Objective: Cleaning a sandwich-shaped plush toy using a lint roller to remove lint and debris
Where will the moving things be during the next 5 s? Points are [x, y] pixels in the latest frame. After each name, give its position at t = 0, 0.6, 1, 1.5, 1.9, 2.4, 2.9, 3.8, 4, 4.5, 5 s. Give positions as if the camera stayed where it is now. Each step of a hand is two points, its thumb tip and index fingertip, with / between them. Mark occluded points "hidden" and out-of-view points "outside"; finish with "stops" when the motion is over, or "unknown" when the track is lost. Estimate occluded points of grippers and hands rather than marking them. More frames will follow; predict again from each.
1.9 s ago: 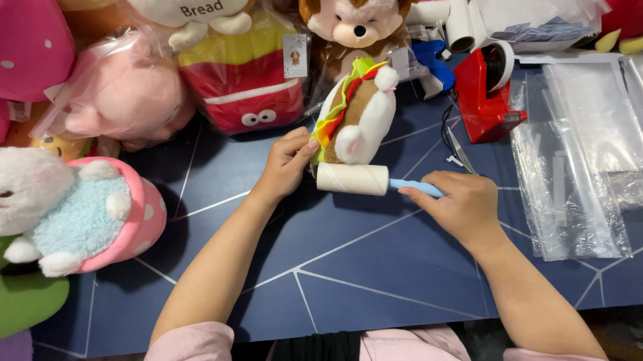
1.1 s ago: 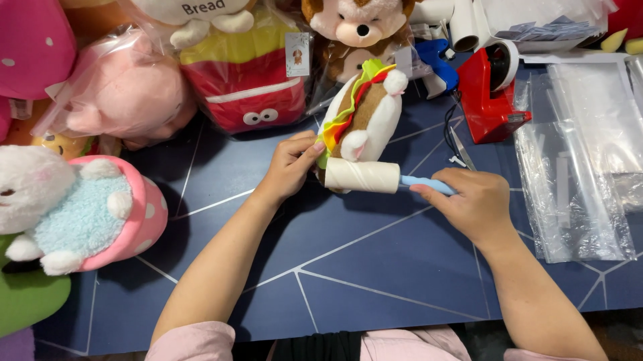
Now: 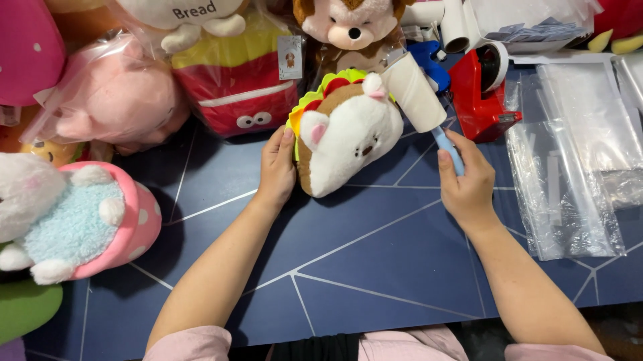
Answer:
lint roller with blue handle: [422, 106] [409, 111] [376, 133] [340, 178] [408, 121] [400, 129] [357, 163] [398, 126] [415, 115] [398, 120] [410, 112]
left hand: [287, 130]/[305, 132] [271, 122]/[287, 114] [289, 124]/[291, 110] [287, 128]/[293, 112] [285, 130]/[290, 112] [287, 132]/[289, 111] [282, 130]/[288, 115] [287, 123]/[306, 119] [284, 127]/[306, 129] [292, 148]/[305, 126] [313, 160]/[301, 128]
right hand: [444, 147]/[448, 132] [433, 153]/[426, 133] [395, 174]/[396, 158] [371, 210]/[372, 199] [412, 167]/[418, 162] [405, 172]/[417, 165] [382, 191]/[387, 178] [417, 155]/[417, 160] [433, 146]/[433, 149] [421, 157]/[422, 143] [431, 151]/[430, 136]

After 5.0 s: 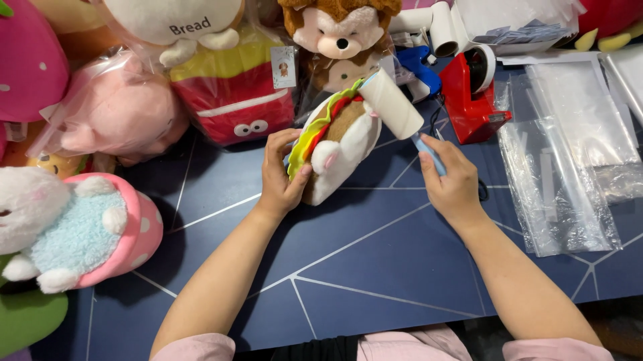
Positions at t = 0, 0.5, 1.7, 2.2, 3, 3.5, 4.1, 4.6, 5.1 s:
sandwich-shaped white bear plush toy: [334, 142] [333, 144] [327, 135] [325, 133] [323, 135] [324, 132] [326, 133] [329, 137] [332, 141]
lint roller with blue handle: [400, 115] [403, 125] [416, 106] [408, 114] [407, 113] [357, 145] [344, 159] stops
left hand: [307, 165]/[295, 135] [310, 169]/[299, 122] [286, 147]/[293, 127] [260, 146]/[272, 133] [264, 143]/[279, 135] [264, 137]/[282, 131] [270, 134]/[287, 125] [270, 134]/[290, 126] [276, 137]/[301, 132]
right hand: [422, 152]/[421, 138] [428, 159]/[430, 146] [436, 141]/[433, 126] [428, 147]/[423, 133] [427, 155]/[425, 141] [390, 177]/[384, 164] [376, 191]/[368, 177] [380, 187]/[371, 172] [378, 193]/[370, 178]

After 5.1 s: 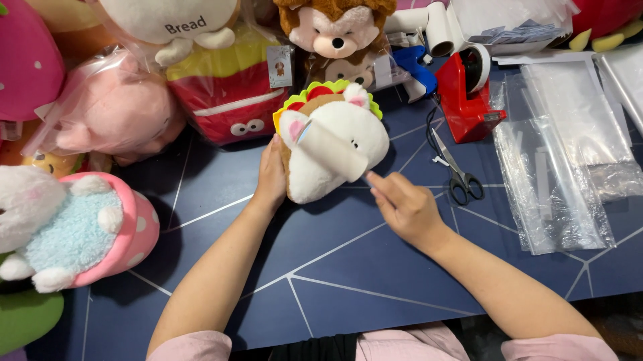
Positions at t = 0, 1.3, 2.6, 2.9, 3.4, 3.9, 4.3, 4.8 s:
sandwich-shaped white bear plush toy: [331, 140] [315, 130] [332, 136] [334, 140] [338, 145] [330, 139] [335, 151] [337, 151]
lint roller with blue handle: [343, 157] [378, 131] [323, 194] [340, 162] [384, 119] [399, 125] [362, 173] [337, 210]
left hand: [274, 136]/[299, 132] [261, 132]/[279, 127] [276, 128]/[301, 133] [276, 135]/[301, 147] [277, 137]/[301, 136] [291, 128]/[300, 108] [300, 148]/[306, 136] [293, 131]/[309, 130]
right hand: [375, 191]/[368, 177] [400, 168]/[395, 153] [367, 206]/[351, 196] [382, 184]/[369, 171] [411, 154]/[406, 139] [423, 152]/[423, 149] [389, 179]/[404, 179] [367, 208]/[384, 202]

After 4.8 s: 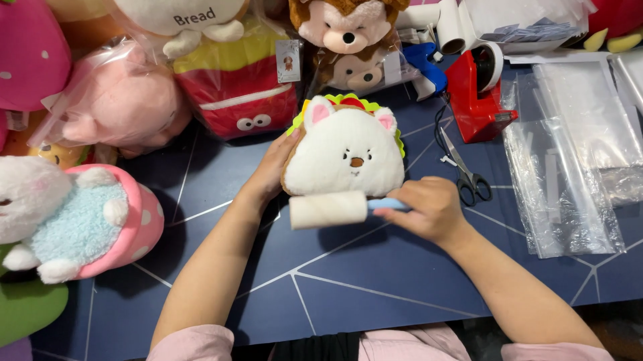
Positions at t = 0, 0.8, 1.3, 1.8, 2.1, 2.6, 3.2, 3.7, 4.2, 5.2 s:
sandwich-shaped white bear plush toy: [344, 148] [348, 153] [348, 154] [338, 133] [339, 135] [330, 135] [338, 147] [352, 156] [352, 161] [338, 128]
lint roller with blue handle: [343, 209] [368, 144] [389, 123] [373, 182] [382, 174] [405, 176] [398, 183] [396, 206] [408, 124] [333, 173]
left hand: [300, 127]/[316, 126] [299, 137]/[312, 143] [301, 136]/[313, 134] [281, 130]/[293, 123] [285, 129]/[296, 121] [286, 133]/[299, 124] [284, 129]/[299, 124] [302, 140]/[313, 137] [302, 139]/[314, 140] [284, 130]/[296, 128]
right hand: [373, 207]/[391, 201] [406, 174]/[403, 166] [420, 160]/[419, 149] [409, 166]/[430, 184] [422, 159]/[437, 183] [446, 151]/[457, 180] [441, 156]/[451, 179] [437, 169]/[450, 187] [460, 133]/[462, 164] [375, 194]/[368, 178]

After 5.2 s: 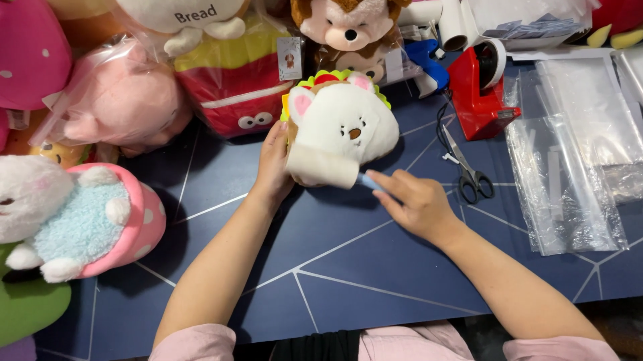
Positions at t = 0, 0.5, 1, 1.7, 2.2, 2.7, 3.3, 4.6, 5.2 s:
sandwich-shaped white bear plush toy: [340, 125] [339, 129] [340, 129] [336, 131] [331, 124] [323, 153] [332, 140] [341, 132] [348, 137]
lint roller with blue handle: [336, 170] [367, 136] [408, 112] [379, 134] [403, 113] [403, 149] [386, 192] [405, 106] [420, 104]
left hand: [285, 127]/[298, 125] [300, 126]/[295, 106] [297, 122]/[291, 105] [291, 124]/[289, 108] [282, 122]/[287, 109] [281, 124]/[289, 115] [287, 128]/[293, 123] [290, 140]/[303, 130] [315, 161]/[321, 138]
right hand: [377, 191]/[370, 175] [394, 176]/[394, 153] [411, 164]/[425, 162] [387, 183]/[404, 178] [400, 164]/[410, 169] [404, 171]/[409, 171] [419, 181]/[430, 183] [422, 143]/[427, 130] [441, 144]/[443, 131]

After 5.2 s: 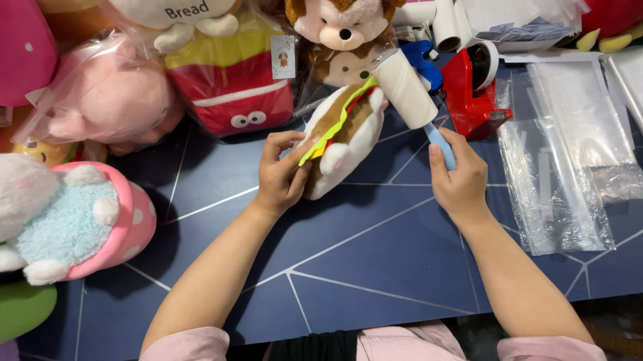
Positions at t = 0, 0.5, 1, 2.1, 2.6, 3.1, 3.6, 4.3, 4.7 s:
sandwich-shaped white bear plush toy: [341, 136] [348, 135] [335, 139] [365, 153] [361, 152] [362, 155] [339, 140] [341, 138] [337, 146]
lint roller with blue handle: [413, 104] [421, 100] [428, 103] [438, 95] [434, 96] [440, 92] [438, 94] [359, 153] [376, 141]
left hand: [308, 160]/[314, 137] [320, 173]/[328, 151] [312, 146]/[297, 112] [307, 167]/[319, 150] [301, 151]/[301, 116] [311, 149]/[308, 139] [275, 126]/[278, 134] [292, 130]/[293, 150] [289, 122]/[295, 139]
right hand: [433, 144]/[435, 132] [434, 146]/[430, 150] [435, 147]/[426, 153] [439, 141]/[429, 147] [438, 139]/[430, 146] [439, 138]/[430, 144] [439, 140]/[425, 145] [392, 173]/[394, 167] [419, 156]/[418, 167]

